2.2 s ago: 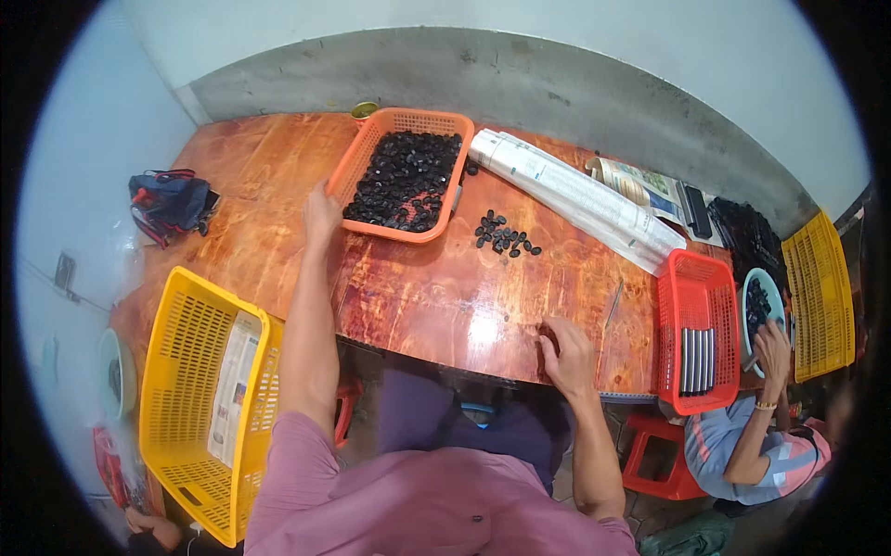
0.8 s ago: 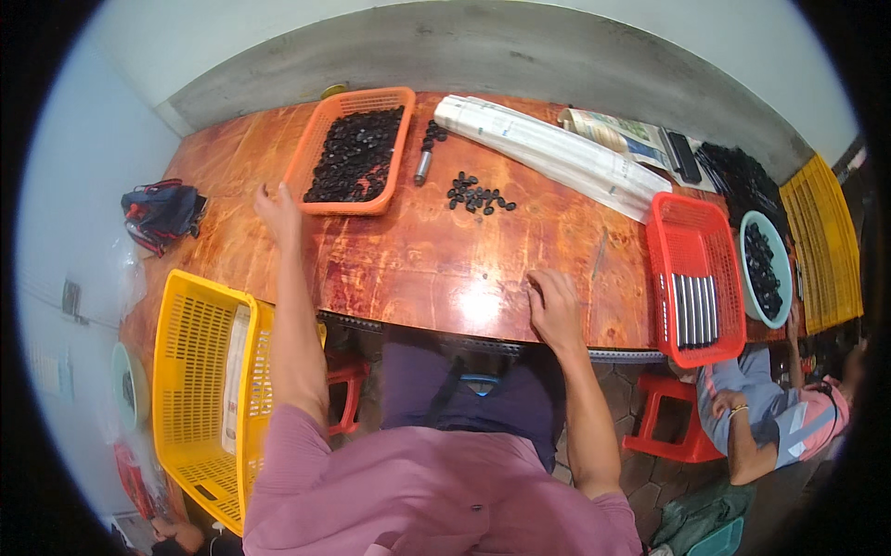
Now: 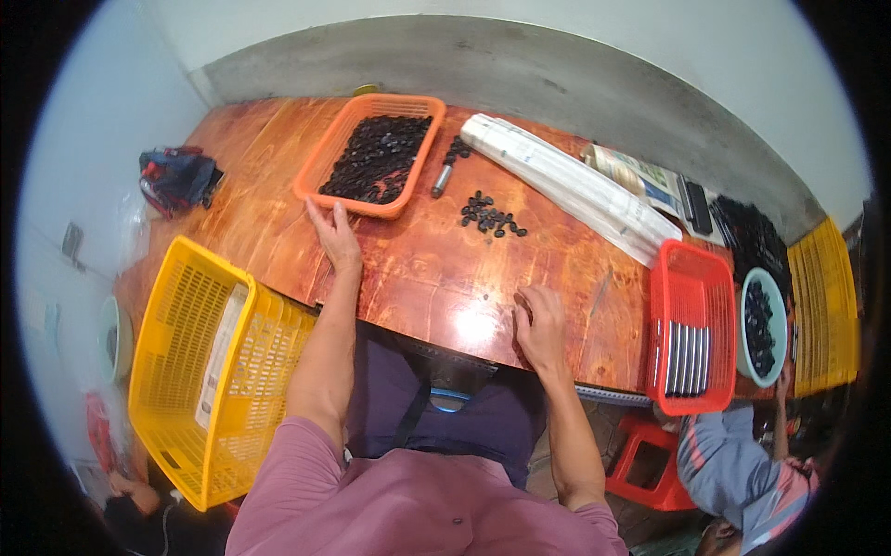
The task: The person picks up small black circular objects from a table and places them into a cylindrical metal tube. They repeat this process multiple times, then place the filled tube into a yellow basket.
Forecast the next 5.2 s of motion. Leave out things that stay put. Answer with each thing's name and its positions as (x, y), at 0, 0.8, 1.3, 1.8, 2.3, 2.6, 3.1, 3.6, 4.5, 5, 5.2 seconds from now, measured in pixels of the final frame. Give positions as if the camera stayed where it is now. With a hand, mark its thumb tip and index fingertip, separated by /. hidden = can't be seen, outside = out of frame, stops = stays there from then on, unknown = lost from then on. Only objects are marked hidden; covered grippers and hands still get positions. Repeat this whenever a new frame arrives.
handful of black oval buttons: hidden hidden hidden (365, 166) (477, 175) hidden hidden hidden hidden hidden hidden
left hand: (338, 203)/(310, 196) (356, 203)/(334, 199) (361, 199)/(333, 196) (350, 199)/(327, 196) (345, 203)/(325, 200) (336, 200)/(324, 195) (332, 197)/(318, 191) stops
right hand: (521, 305)/(525, 289) (366, 153)/(386, 130) (368, 184)/(373, 165) (363, 172)/(363, 172) (465, 164)/(465, 164) (479, 211)/(480, 204) (469, 217)/(480, 206) (490, 194)/(512, 181) (467, 250)/(481, 208) (641, 293)/(652, 280) (681, 341)/(694, 336)

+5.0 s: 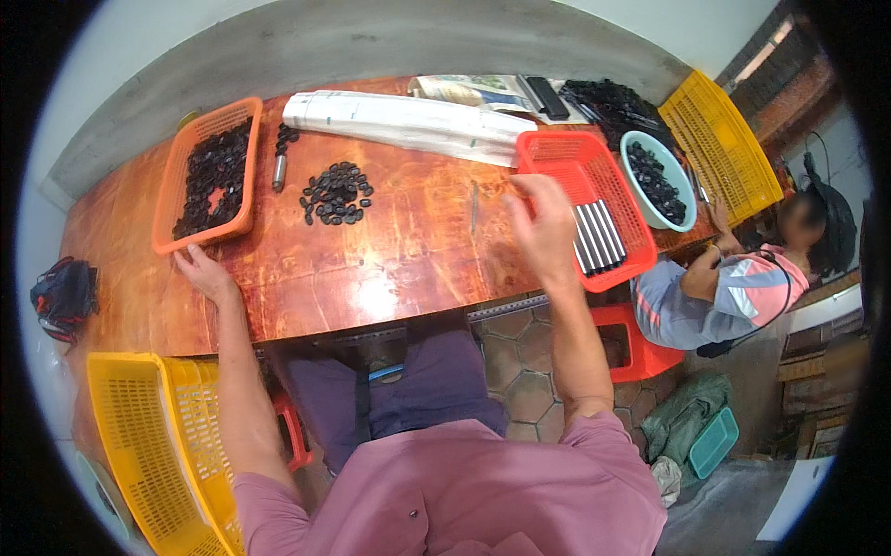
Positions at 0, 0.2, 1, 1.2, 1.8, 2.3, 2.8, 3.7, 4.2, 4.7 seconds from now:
silver metal tube with side hole: hidden (589, 233) (585, 212) (521, 211) (358, 249) (352, 249) (355, 252) stops
thin metal rod tool: (473, 208) (473, 208) (473, 208) (473, 208) (473, 208) (473, 208) (477, 195) (413, 224) (407, 231) (472, 190)
left hand: (189, 244)/(176, 247) (187, 244)/(175, 246) (184, 259)/(182, 259) (208, 259)/(211, 256) (367, 247)/(358, 242) (351, 250)/(355, 239) stops
right hand: (512, 198)/(518, 181) (579, 227)/(591, 219) (588, 221)/(592, 219) (538, 218)/(524, 222) (383, 267)/(376, 272) (374, 270)/(378, 290) (480, 200)/(492, 198) (418, 224)/(413, 215) (411, 235)/(406, 228) (482, 207)/(470, 190)

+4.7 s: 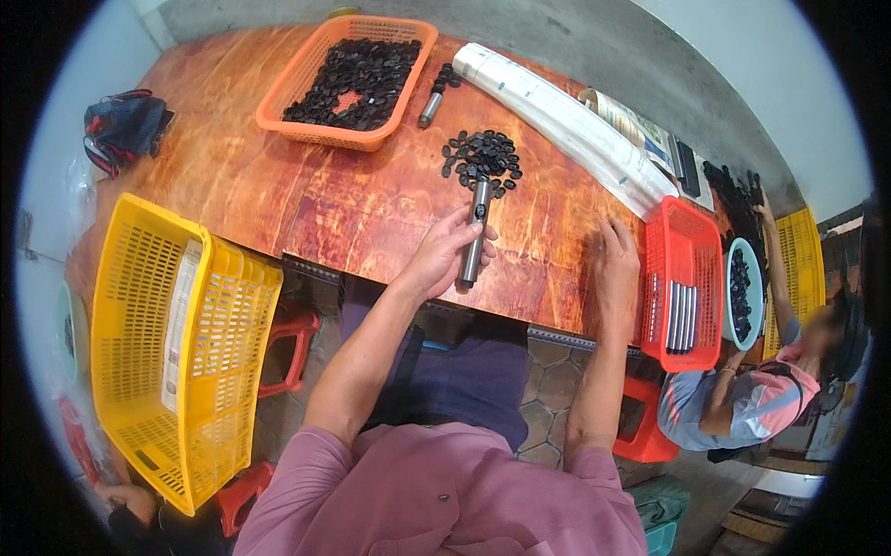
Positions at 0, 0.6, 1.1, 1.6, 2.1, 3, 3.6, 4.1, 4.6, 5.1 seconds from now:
silver metal tube with side hole: (476, 232) (465, 224) (467, 226) (470, 225) (478, 233) (479, 238) (465, 282) (467, 320) stops
thin metal rod tool: (607, 225) (611, 246) stops
single black oval button: hidden hidden (513, 202) (518, 200) (518, 219) (491, 218) hidden hidden hidden hidden
left hand: (479, 222)/(486, 211) (457, 208)/(472, 202) (461, 208)/(475, 201) (466, 213)/(478, 202) (474, 222)/(487, 208) (479, 224)/(493, 208) (469, 250)/(486, 264) (475, 281)/(490, 304) (474, 287)/(487, 307) (470, 298)/(484, 310)
right hand: (608, 245)/(605, 224) (536, 219)/(536, 205) (509, 208)/(514, 201) (519, 202)/(524, 190) (520, 227)/(526, 213) (497, 227)/(499, 213) (496, 238)/(501, 225) (487, 269)/(481, 272) (485, 273)/(478, 268) (488, 279)/(484, 268)

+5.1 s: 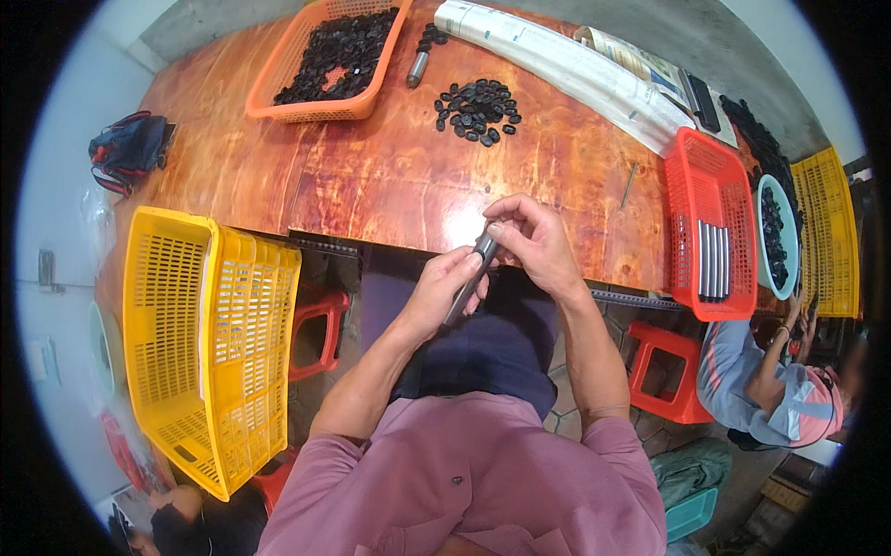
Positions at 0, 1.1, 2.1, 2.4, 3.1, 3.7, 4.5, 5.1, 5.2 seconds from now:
silver metal tube with side hole: (471, 275) (470, 202) (474, 222) (467, 220) (468, 231) (487, 197) (449, 204) (455, 225) (452, 219)
left hand: (475, 251)/(494, 263) (471, 220)/(470, 194) (467, 239)/(472, 211) (468, 238)/(469, 212) (475, 245)/(474, 211) (481, 212)/(466, 183) (392, 371)/(398, 382) (357, 369)/(364, 379) (355, 364)/(362, 374)
right hand: (491, 228)/(487, 217) (509, 196)/(499, 190) (505, 232)/(504, 216) (497, 214)/(504, 207) (480, 183)/(490, 181) (487, 178)/(490, 178) (469, 209)/(470, 183) (473, 232)/(478, 204) (470, 226)/(475, 200)

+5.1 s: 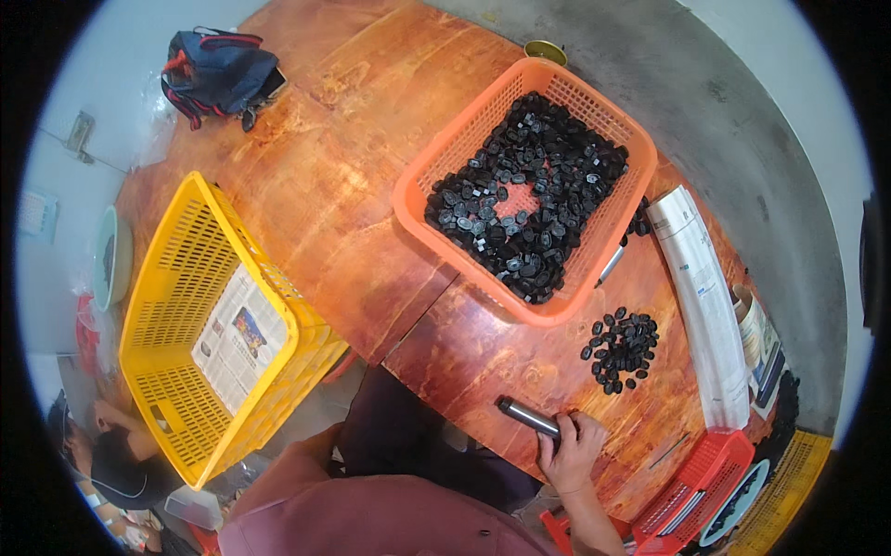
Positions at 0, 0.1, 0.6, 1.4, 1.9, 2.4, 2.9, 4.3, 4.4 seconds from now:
orange plastic basket of black buttons: (526, 190) (526, 190) (526, 190) (506, 195) (463, 160) (460, 168) stops
silver metal tube with side hole: (532, 418) (532, 415) (548, 403) (550, 407) (553, 400) (512, 445) (187, 357) (258, 239) (259, 238)
left hand: (360, 422)/(361, 430) (359, 416)/(360, 424) (359, 412)/(361, 403) (488, 307)/(483, 276) (445, 272)/(438, 238) (483, 449)/(491, 434) (223, 356)/(217, 329) (264, 240)/(265, 237) (265, 237)/(267, 235)
right hand: (542, 433)/(561, 416) (543, 429)/(562, 413) (557, 415)/(574, 409) (556, 416)/(574, 411) (560, 413)/(578, 406) (514, 432)/(520, 417) (468, 412)/(467, 386) (499, 394)/(496, 384) (498, 394)/(495, 384)

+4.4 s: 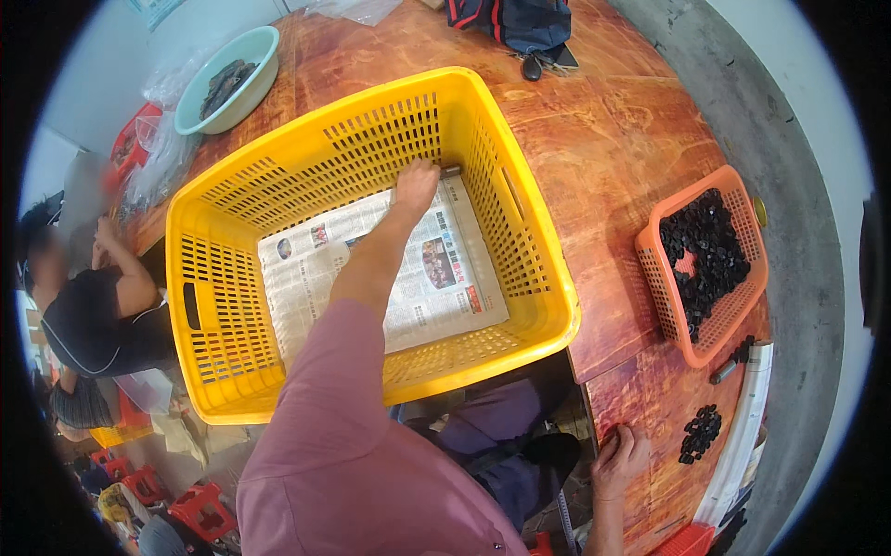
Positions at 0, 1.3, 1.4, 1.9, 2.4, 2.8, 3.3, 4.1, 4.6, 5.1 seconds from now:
left hand: (429, 176)/(431, 174) (406, 194)/(402, 177) (406, 190)/(400, 179) (406, 182)/(394, 178) (409, 186)/(395, 178) (413, 184)/(401, 172) (410, 116)/(392, 121) (732, 411)/(745, 423) (663, 429)/(685, 412) (670, 427)/(684, 416)
right hand: (619, 436)/(623, 427) (616, 432)/(623, 423) (615, 433)/(622, 423) (616, 435)/(623, 425) (618, 433)/(623, 423) (615, 433)/(621, 427) (599, 427)/(606, 426) outside outside (648, 553)/(652, 550)

